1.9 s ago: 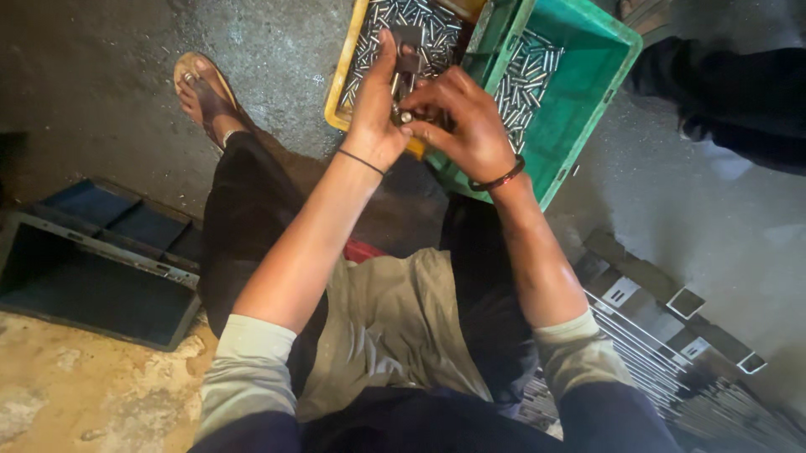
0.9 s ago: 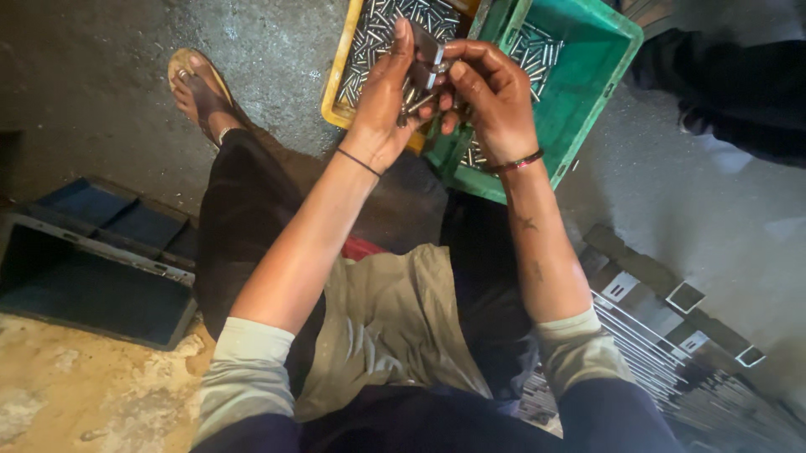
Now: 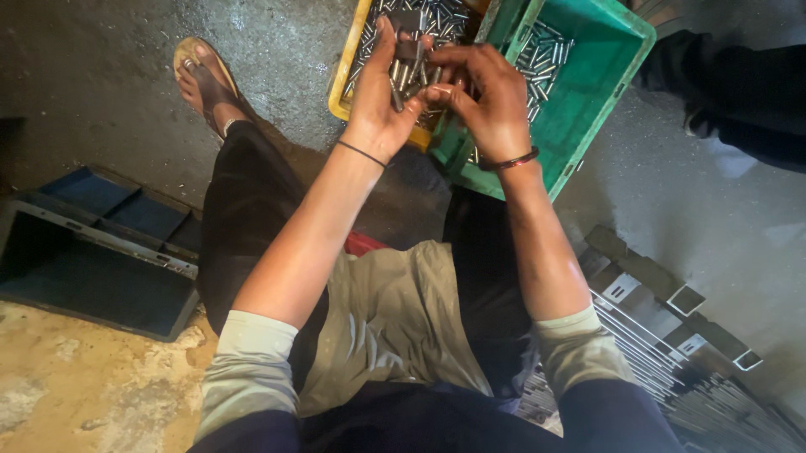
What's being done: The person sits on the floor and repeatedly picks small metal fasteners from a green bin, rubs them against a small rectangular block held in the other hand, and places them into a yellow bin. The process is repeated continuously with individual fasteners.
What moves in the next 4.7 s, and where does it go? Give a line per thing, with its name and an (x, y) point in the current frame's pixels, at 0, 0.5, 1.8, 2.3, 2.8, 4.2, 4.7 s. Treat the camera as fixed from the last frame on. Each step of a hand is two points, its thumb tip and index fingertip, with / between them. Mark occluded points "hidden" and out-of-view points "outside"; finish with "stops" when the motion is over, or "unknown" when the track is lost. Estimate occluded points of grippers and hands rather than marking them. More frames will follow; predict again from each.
small rectangular metal gauge block: (407, 33) (422, 43) (427, 46) (434, 51) (403, 35) (423, 49) (420, 57)
handful of steel pins: (409, 81) (420, 88) (420, 88) (424, 92) (404, 67) (426, 83) (424, 89)
left hand: (378, 22)/(406, 37) (388, 26)/(431, 52) (398, 26)/(431, 51) (407, 33)/(435, 61) (371, 11)/(406, 21) (398, 41)/(431, 25) (397, 44)/(427, 31)
right hand: (430, 85)/(438, 53) (459, 65)/(456, 51) (455, 72)/(449, 56) (454, 65)/(446, 50) (489, 43)/(472, 56) (428, 94)/(449, 54) (425, 94)/(442, 64)

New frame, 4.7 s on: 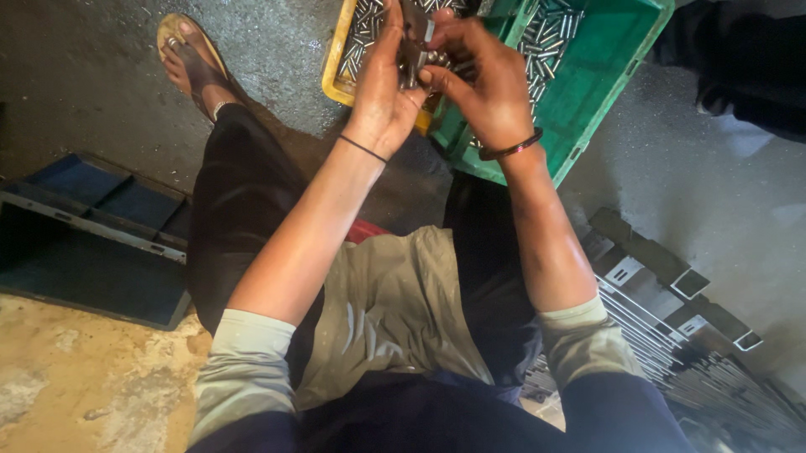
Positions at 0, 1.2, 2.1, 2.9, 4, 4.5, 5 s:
small rectangular metal gauge block: (416, 33) (405, 35) (415, 40) (418, 45) (399, 34) (410, 44) (415, 40)
short steel pin: (432, 58) (432, 40) (448, 52) (446, 54) hidden hidden hidden
left hand: (390, 18)/(423, 3) (373, 6)/(413, 25) (384, 17)/(423, 30) (385, 15)/(418, 32) (371, 19)/(413, 15) (382, 18)/(422, 23) (386, 16)/(426, 29)
right hand: (420, 74)/(439, 40) (439, 61)/(438, 33) (430, 67)/(456, 31) (434, 71)/(453, 46) (430, 64)/(436, 40) (427, 68)/(428, 44) (428, 62)/(428, 41)

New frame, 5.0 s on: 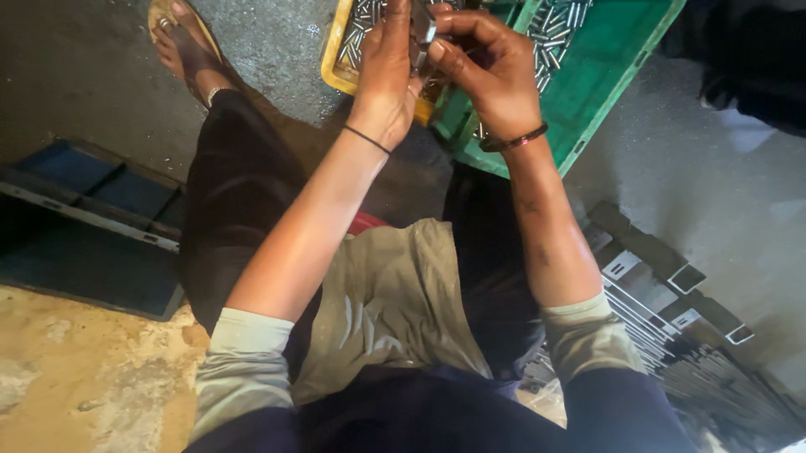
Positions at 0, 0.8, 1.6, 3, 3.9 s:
left hand: outside/(434, 14) outside/(421, 4) (391, 2)/(434, 20) (395, 1)/(441, 20) outside/(431, 23)
right hand: (436, 50)/(437, 27) (427, 60)/(448, 40) (448, 40)/(437, 27) (437, 56)/(441, 32) (444, 42)/(448, 10)

